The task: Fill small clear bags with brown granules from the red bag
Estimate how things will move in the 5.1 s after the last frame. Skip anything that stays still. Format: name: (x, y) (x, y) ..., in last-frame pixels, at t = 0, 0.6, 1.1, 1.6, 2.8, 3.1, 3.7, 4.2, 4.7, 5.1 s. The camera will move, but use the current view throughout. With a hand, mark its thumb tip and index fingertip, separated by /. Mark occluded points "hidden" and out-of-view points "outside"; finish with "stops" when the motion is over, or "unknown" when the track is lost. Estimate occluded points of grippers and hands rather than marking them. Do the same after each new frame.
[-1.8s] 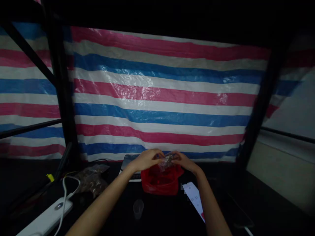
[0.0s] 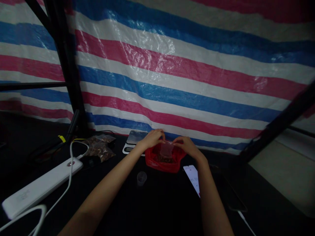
small clear zip bag: (166, 151) (167, 146) (168, 143) (164, 151) (154, 158) (153, 159) (156, 163) (158, 167) (162, 166) (162, 165)
left hand: (165, 142)/(165, 140) (167, 136)/(167, 135) (168, 143)/(166, 142) (162, 149)/(160, 148) (154, 152)/(155, 151) (155, 155)/(156, 154) (151, 153)/(155, 154) (152, 154)/(155, 156) (156, 159)/(159, 159) (153, 160)/(159, 160)
right hand: (174, 142)/(172, 143) (175, 138)/(174, 138) (172, 139)/(173, 137) (170, 147)/(170, 145) (162, 156)/(162, 155) (165, 155)/(163, 155) (165, 157)/(162, 158) (164, 157)/(162, 159) (165, 158)/(162, 159) (163, 160)/(161, 160)

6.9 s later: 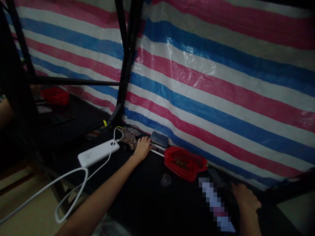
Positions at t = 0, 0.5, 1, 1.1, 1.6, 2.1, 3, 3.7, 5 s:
small clear zip bag: (129, 136) (136, 131) (176, 157) (177, 159) (179, 166) (178, 166) (178, 169) (179, 166) (179, 166)
left hand: (151, 146)/(151, 143) (136, 130)/(137, 128) (173, 151)/(174, 150) (173, 152)/(173, 151) (178, 164)/(178, 165) (182, 166)/(178, 169) (181, 172)/(178, 172) (178, 166)/(175, 168) (177, 168)/(175, 169)
right hand: (233, 184)/(238, 190) (227, 175)/(223, 176) (182, 162)/(181, 159) (183, 163)/(182, 165) (181, 164)/(180, 166) (181, 165)/(178, 165) (180, 168)/(178, 169) (179, 167)/(179, 167) (180, 166)/(180, 169)

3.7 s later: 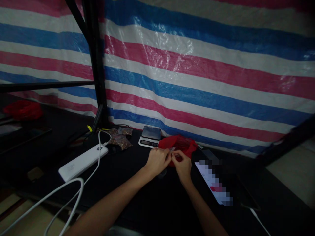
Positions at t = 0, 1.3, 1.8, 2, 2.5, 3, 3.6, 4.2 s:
small clear zip bag: (172, 153) (173, 153) (172, 151) (170, 152) (170, 149) (180, 146) (186, 141) (185, 142)
left hand: (170, 153)/(168, 156) (170, 155)/(168, 157) (170, 156)/(167, 157) (171, 158)/(169, 159) (166, 151)/(163, 154) (179, 137)/(179, 140) (171, 151)/(174, 142) (166, 140)/(168, 141)
right hand: (172, 153)/(171, 154) (172, 153)/(173, 156) (172, 153)/(171, 154) (173, 154)/(169, 157) (175, 152)/(172, 155) (190, 147)/(191, 142) stops

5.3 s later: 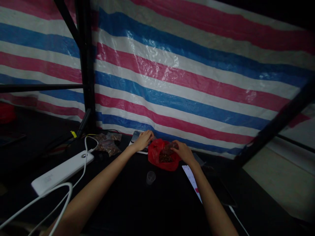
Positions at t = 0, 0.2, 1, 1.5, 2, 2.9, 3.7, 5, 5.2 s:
small clear zip bag: (168, 150) (169, 152) (169, 152) (167, 150) (166, 149) (166, 148) (168, 147) (161, 150) (161, 150)
left hand: (153, 137)/(153, 138) (171, 141)/(171, 137) (156, 146)/(156, 148) (156, 141)/(152, 140) (166, 144)/(164, 141) (165, 142)/(164, 142) (165, 149)/(165, 146) (154, 152)/(153, 155) (154, 152)/(153, 154)
right hand: (172, 148)/(172, 144) (170, 146)/(169, 143) (172, 145)/(169, 143) (171, 142)/(169, 142) (170, 142)/(167, 141) (173, 145)/(172, 141) (172, 144)/(172, 139) (165, 153)/(164, 152) (167, 152)/(166, 152)

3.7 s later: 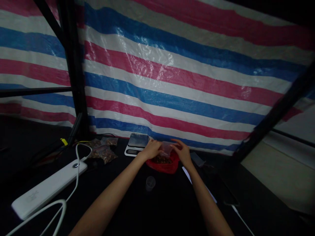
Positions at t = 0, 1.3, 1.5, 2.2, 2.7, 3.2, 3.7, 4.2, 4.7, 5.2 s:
small clear zip bag: (166, 149) (160, 153) (160, 153) (161, 161) (158, 157) (161, 160) (161, 168) (161, 170) (159, 172) (159, 173)
left hand: (164, 152)/(163, 148) (153, 155)/(152, 159) (153, 156)/(151, 158) (156, 159)/(156, 165) (154, 158)/(154, 162) (155, 164)/(154, 166) (154, 166)/(154, 166) (153, 163)/(154, 164) (153, 164)/(155, 165) (153, 166)/(155, 167)
right hand: (171, 146)/(170, 140) (164, 156)/(163, 155) (166, 155)/(166, 155) (165, 157)/(163, 157) (162, 164)/(161, 164) (164, 163)/(163, 163) (166, 165)/(163, 166) (167, 165)/(162, 166) (163, 165)/(160, 166) (160, 168)/(158, 169)

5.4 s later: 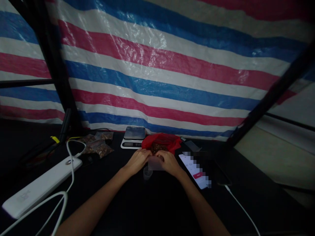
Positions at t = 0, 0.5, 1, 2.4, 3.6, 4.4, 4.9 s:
small clear zip bag: (156, 163) (154, 167) (153, 155) (151, 157) (148, 150) (194, 145) (191, 147)
left hand: (151, 157)/(152, 158) (152, 159)/(152, 160) (150, 157)/(151, 158) (148, 149)/(152, 149) (141, 147)/(139, 142) (142, 149)/(146, 147) (143, 150)/(148, 149)
right hand: (157, 158)/(155, 158) (156, 158)/(154, 159) (158, 155)/(155, 150) (156, 153)/(154, 157) (154, 153)/(153, 156) (201, 143)/(202, 144) (200, 146)/(202, 147)

